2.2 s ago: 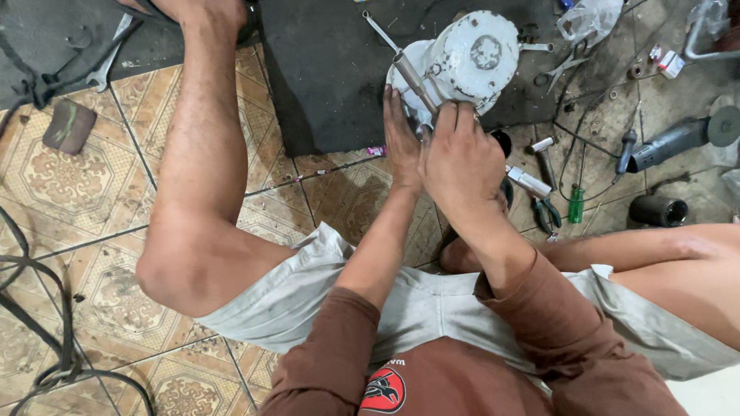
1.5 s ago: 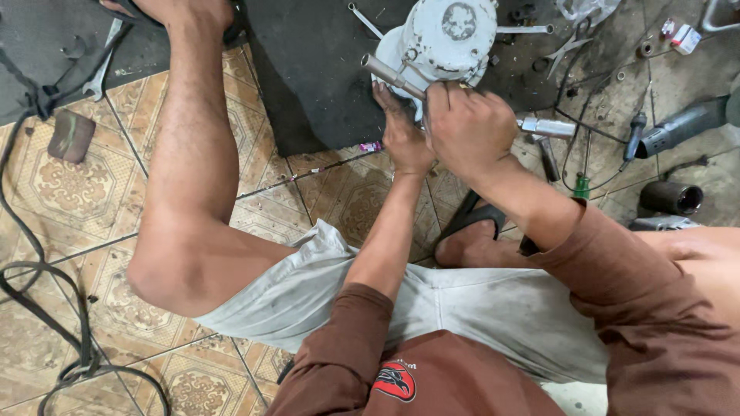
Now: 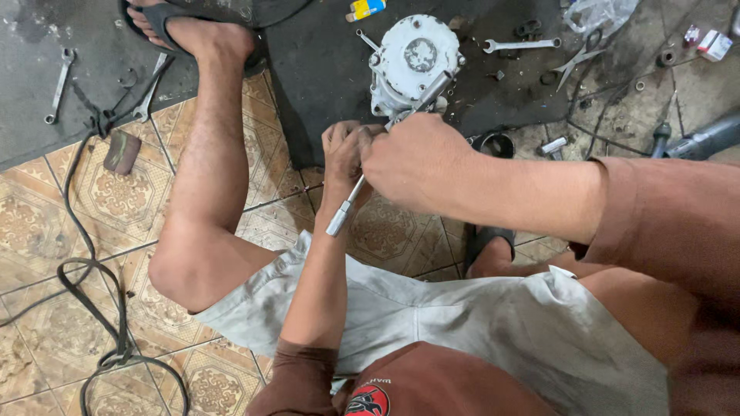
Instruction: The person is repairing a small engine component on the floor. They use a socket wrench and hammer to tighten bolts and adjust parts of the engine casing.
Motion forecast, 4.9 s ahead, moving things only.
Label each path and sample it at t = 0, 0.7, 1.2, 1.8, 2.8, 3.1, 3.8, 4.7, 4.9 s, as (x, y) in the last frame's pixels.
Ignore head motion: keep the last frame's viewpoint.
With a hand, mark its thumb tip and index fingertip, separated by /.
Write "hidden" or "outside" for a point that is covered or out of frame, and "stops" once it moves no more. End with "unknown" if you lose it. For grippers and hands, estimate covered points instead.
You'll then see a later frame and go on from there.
Y-shaped socket wrench: (382, 159) (367, 145) (383, 134) (387, 149) (390, 147) (387, 145) (629, 131) (558, 171) (558, 171)
left hand: (390, 155)/(384, 135) (379, 148)/(369, 129) (389, 149)/(384, 144) (380, 150)/(367, 127) (379, 152)/(381, 138) (379, 153)/(377, 147) (430, 138)/(401, 107) (421, 150)/(396, 122) (424, 153)/(395, 121)
right hand: (398, 175)/(395, 152) (377, 180)/(365, 157) (392, 144)/(395, 129) (373, 189)/(368, 170) (416, 173)/(420, 164) (402, 172)/(387, 134) (628, 150)/(621, 126) (550, 172)/(563, 162) (475, 180)/(456, 157)

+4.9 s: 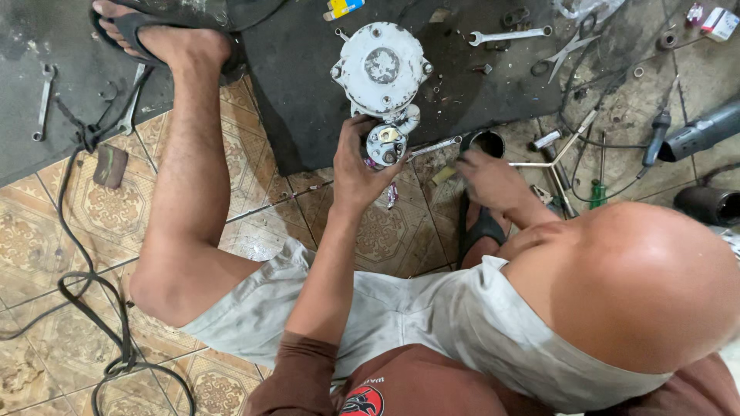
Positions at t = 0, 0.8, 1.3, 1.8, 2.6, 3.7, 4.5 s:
right hand: (461, 179)/(441, 156) (454, 135)/(434, 120) (423, 142)/(396, 123) (406, 141)/(396, 119) (410, 147)/(399, 126) (416, 151)/(394, 120) (400, 149)/(393, 125)

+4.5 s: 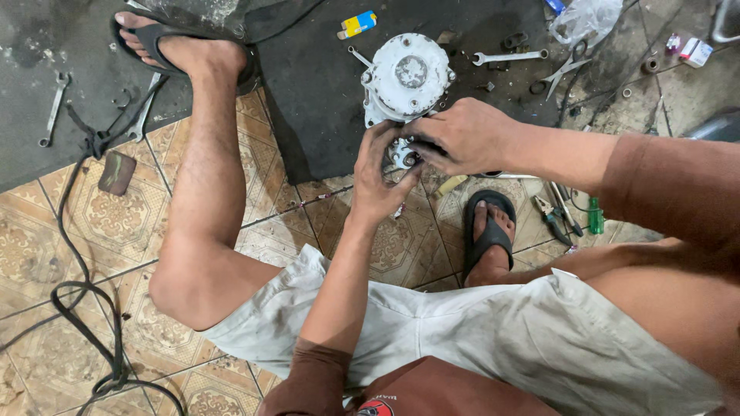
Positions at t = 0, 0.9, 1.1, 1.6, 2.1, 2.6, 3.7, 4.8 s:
right hand: (416, 156)/(410, 133) (429, 143)/(424, 127) (424, 147)/(420, 129) (425, 151)/(403, 139) (427, 154)/(405, 139) (428, 150)/(402, 141) (423, 149)/(409, 136) (538, 182)/(541, 169)

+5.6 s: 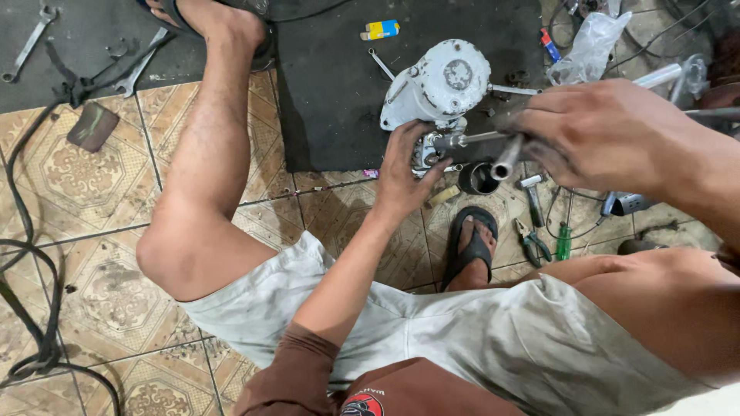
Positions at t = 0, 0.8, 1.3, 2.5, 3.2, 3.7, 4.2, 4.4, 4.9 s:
Y-shaped socket wrench: (543, 125) (512, 140) (527, 134) (523, 218) stops
silver combination wrench: (449, 169) (449, 169) (449, 169) (449, 169) (434, 189) (582, 118) (468, 166) (475, 153) (433, 195)
left hand: (447, 163)/(427, 127) (446, 170)/(429, 125) (452, 172)/(428, 126) (428, 158)/(421, 147) (429, 160)/(416, 136) (451, 152)/(422, 124) (452, 163)/(426, 132) (451, 163)/(426, 130) (433, 135)/(425, 125)
right hand: (543, 152)/(523, 124) (506, 153)/(513, 136) (528, 163)/(535, 146) (461, 188)/(463, 179) (428, 197)/(420, 176) (580, 131)/(580, 124) (462, 170)/(465, 172) (474, 157)/(477, 149) (439, 186)/(430, 193)

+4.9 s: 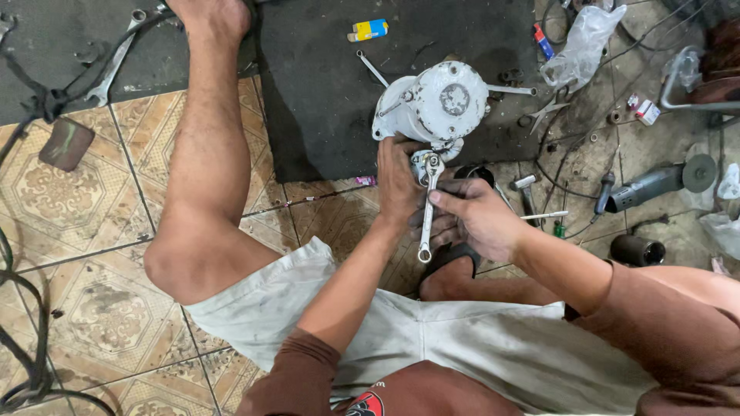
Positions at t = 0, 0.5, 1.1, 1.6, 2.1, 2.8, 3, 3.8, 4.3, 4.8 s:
silver combination wrench: (429, 209) (471, 182) (441, 213) (468, 181) (436, 223) (474, 158) (474, 160) (401, 208) (504, 189) (469, 158)
left hand: (426, 142)/(418, 133) (451, 171)/(419, 139) (452, 167)/(417, 138) (446, 171)/(415, 140) (450, 172)/(418, 143) (447, 168)/(419, 143) (451, 167)/(420, 142) (442, 153)/(417, 136) (436, 187)/(423, 138) (423, 166)/(424, 143)
right hand: (434, 196)/(425, 203) (464, 178)/(469, 179) (439, 208)/(432, 211) (460, 182)/(460, 190) (438, 219)/(430, 222) (477, 161)/(483, 150) (478, 165)/(486, 152) (397, 216)/(393, 201) (519, 189)/(498, 179) (470, 164)/(475, 151)

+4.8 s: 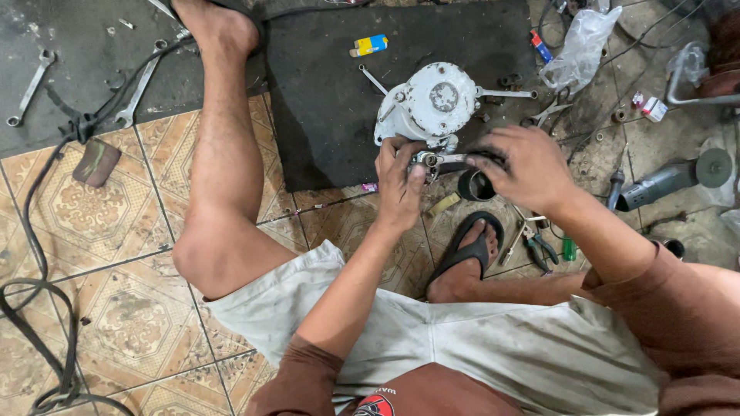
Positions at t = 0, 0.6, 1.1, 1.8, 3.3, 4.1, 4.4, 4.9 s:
silver combination wrench: (468, 158) (436, 205) (469, 162) (437, 203) (466, 172) (415, 203) (444, 196) (468, 159)
left hand: (423, 167)/(424, 147) (433, 153)/(425, 146) (433, 159)/(424, 149) stops
right hand: (469, 164)/(474, 152) (435, 206)/(426, 207) (464, 161)/(478, 160) (436, 206)/(430, 202) (451, 169)/(456, 167) (419, 206)/(414, 206) (448, 201)/(444, 209) (476, 168)/(477, 163)

